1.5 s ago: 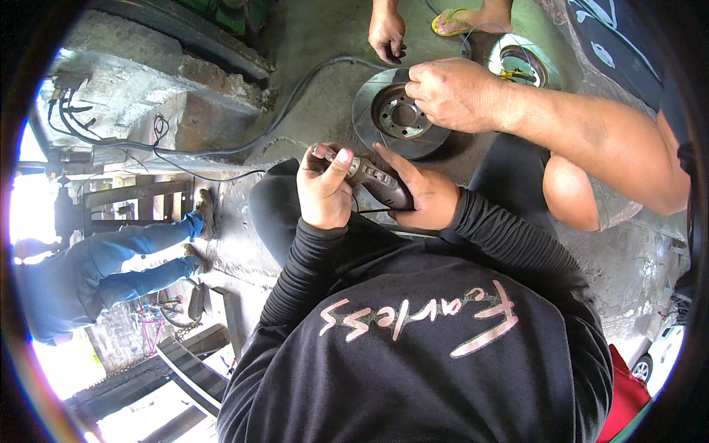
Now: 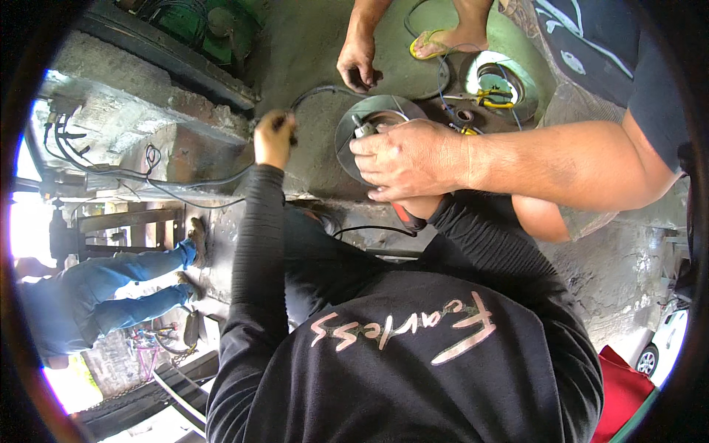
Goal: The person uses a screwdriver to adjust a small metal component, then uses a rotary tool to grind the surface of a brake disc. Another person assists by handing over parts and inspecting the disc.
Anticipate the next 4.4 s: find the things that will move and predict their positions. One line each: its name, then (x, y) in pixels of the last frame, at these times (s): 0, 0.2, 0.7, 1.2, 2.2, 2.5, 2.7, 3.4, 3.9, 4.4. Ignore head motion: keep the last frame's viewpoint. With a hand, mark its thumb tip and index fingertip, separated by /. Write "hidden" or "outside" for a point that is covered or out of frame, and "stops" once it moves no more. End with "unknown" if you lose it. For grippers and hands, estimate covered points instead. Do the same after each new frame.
corded rotary tool: (388, 175) (396, 129) (414, 58) stops
small metal part: (281, 122) (303, 137) (286, 124) (275, 112) hidden hidden hidden hidden hidden hidden
smartphone: hidden hidden hidden hidden hidden hidden hidden (320, 313) (319, 294) (336, 297)
left hand: (290, 119)/(285, 121) (309, 136)/(305, 135) (292, 115)/(293, 114) (275, 112)/(275, 108) (327, 127)/(323, 127) (334, 119)/(329, 117) (310, 99)/(304, 99) (328, 178)/(319, 162) (300, 290)/(298, 289) (315, 335)/(316, 327)
right hand: (375, 186)/(366, 171) (401, 160)/(406, 130) (399, 209)/(392, 189) (406, 217)/(398, 200) (430, 244)/(419, 222) (430, 245)/(424, 229) (427, 241)/(421, 226) (400, 232)/(392, 213) (366, 276)/(353, 265) (365, 304)/(338, 286)

